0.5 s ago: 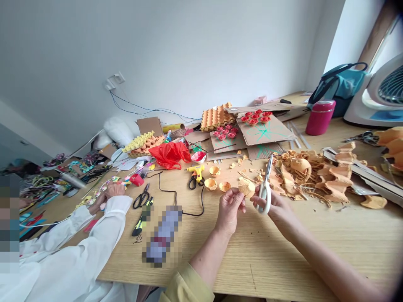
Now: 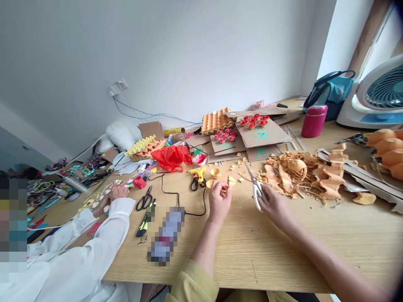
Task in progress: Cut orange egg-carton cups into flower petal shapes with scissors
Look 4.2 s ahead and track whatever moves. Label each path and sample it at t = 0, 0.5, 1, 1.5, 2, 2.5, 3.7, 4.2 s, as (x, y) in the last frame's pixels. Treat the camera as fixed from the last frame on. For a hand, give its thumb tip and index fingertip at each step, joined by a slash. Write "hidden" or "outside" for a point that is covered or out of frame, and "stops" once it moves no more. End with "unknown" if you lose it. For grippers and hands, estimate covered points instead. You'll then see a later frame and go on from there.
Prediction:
white-handled scissors: (255, 186) (257, 186) (256, 185) (255, 186) (254, 186) (253, 185) (254, 195) (254, 197)
orange egg-carton cup: (230, 181) (238, 187) stops
orange egg-carton cup: (226, 187) (226, 187) (226, 187) (226, 187) (226, 187) (227, 188) (234, 188) (235, 190)
orange egg-carton cup: (210, 184) (210, 184) (210, 184) (216, 191) (222, 198) hidden hidden hidden
left hand: (229, 188)/(229, 190) (239, 194)/(240, 195) (229, 191)/(228, 179) (229, 193)/(226, 182) (227, 205)/(221, 193) (229, 197)/(227, 191) (233, 187)/(232, 187) (236, 188)/(233, 190)

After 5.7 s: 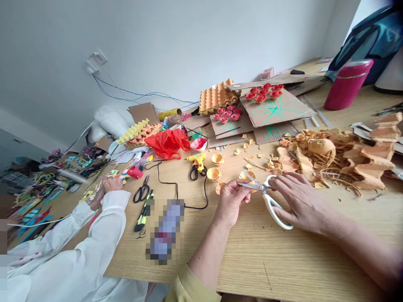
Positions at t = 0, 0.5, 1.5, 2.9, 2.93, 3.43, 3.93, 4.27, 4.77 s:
white-handled scissors: (266, 192) (266, 194) (267, 197) (267, 199) (267, 199) (266, 197) (277, 179) (281, 173) (282, 173)
orange egg-carton cup: (243, 185) (243, 187) (243, 187) (241, 191) (241, 191) (242, 188) (253, 189) (261, 197) (262, 205)
left hand: (253, 186)/(248, 185) (254, 187)/(251, 187) (252, 188)/(253, 189) (255, 195)/(251, 195) (255, 195)/(251, 195) (253, 194)/(250, 190) (252, 191)/(248, 190) (260, 196)/(257, 198) (263, 196)/(261, 200)
right hand: (268, 204)/(269, 192) (269, 206)/(272, 198) (270, 209)/(280, 208) (271, 212)/(281, 211) (271, 212)/(281, 211) (270, 207)/(277, 208) (272, 193)/(273, 192) (271, 192)/(269, 181) unknown

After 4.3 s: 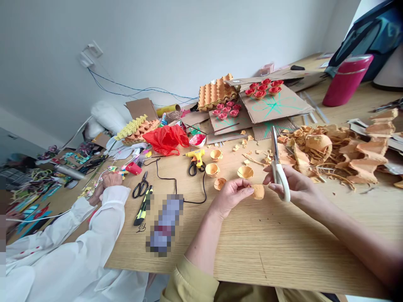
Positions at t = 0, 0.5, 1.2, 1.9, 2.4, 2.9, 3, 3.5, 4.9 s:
white-handled scissors: (278, 168) (279, 168) (281, 168) (282, 170) (266, 188) (267, 183) (265, 186) (261, 191) (263, 192)
orange egg-carton cup: (258, 191) (259, 198) (260, 186) (258, 181) (234, 168) (242, 172) (238, 170) (236, 172) (242, 174)
left hand: (257, 190)/(254, 192) (260, 190)/(258, 194) (258, 189)/(258, 183) (261, 188)/(260, 183) (235, 175)/(237, 170) (241, 177)/(242, 176) (239, 176)/(238, 177) (239, 177)/(237, 181) (250, 181)/(247, 183)

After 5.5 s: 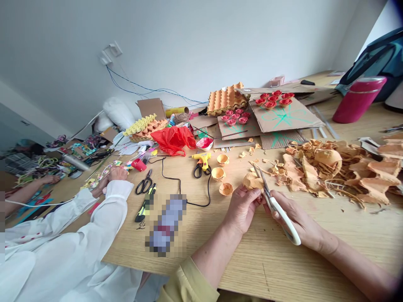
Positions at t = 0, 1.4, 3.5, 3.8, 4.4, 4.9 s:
white-handled scissors: (271, 201) (271, 201) (286, 182) stops
orange egg-carton cup: (253, 182) (248, 178) (263, 195) (263, 198) (267, 196) (266, 200)
left hand: (261, 190)/(257, 192) (254, 186)/(249, 185) (135, 170)/(132, 166) (136, 172)/(134, 168) (157, 170)/(153, 162) (263, 190)/(264, 193)
right hand: (267, 212)/(269, 214) (270, 210)/(273, 217) (269, 195)/(274, 191) (268, 198)/(273, 194) (272, 199)/(276, 194) (270, 204)/(274, 196)

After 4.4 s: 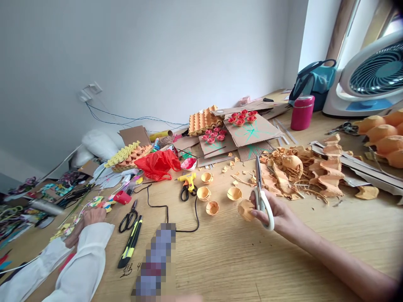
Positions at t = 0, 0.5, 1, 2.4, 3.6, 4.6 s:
white-handled scissors: (261, 195) (260, 195) (266, 188) (251, 206) (252, 210) (252, 213)
orange egg-carton cup: (246, 210) (247, 213) (242, 206) (229, 200) (232, 205) (229, 205)
left hand: (140, 202)/(136, 194) (242, 204)/(245, 206) (241, 204)/(239, 206) (236, 202)/(233, 202) (238, 206)/(238, 203) (236, 208)/(236, 208)
right hand: (250, 212)/(254, 206) (251, 217)/(253, 208) (256, 203)/(258, 199) (254, 214)/(257, 205) (255, 220)/(262, 217) (254, 224)/(264, 223)

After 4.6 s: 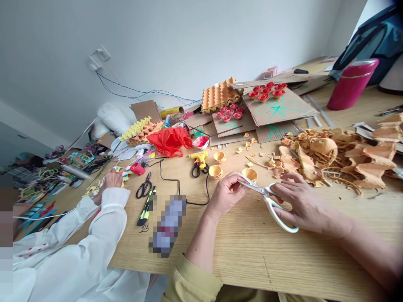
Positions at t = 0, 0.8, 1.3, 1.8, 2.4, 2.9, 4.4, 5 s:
white-handled scissors: (268, 195) (272, 186) (270, 192) (270, 198) (270, 198) (271, 200) (290, 170) (281, 178)
orange egg-carton cup: (244, 184) (251, 184) (249, 185) (247, 187) (246, 190) (245, 190) (263, 185) (250, 178)
left hand: (252, 188)/(252, 188) (251, 186)/(247, 185) (249, 184)/(248, 183) (250, 188)/(247, 185) (251, 190)/(250, 189) (252, 192)/(247, 191) (263, 194)/(263, 182) (256, 187)/(251, 187)
right hand: (269, 205)/(279, 206) (271, 193)/(281, 200) (269, 199)/(276, 206) (268, 208)/(271, 209) (271, 207)/(276, 208) (271, 208)/(278, 211) (271, 191)/(274, 180) (267, 195)/(270, 191)

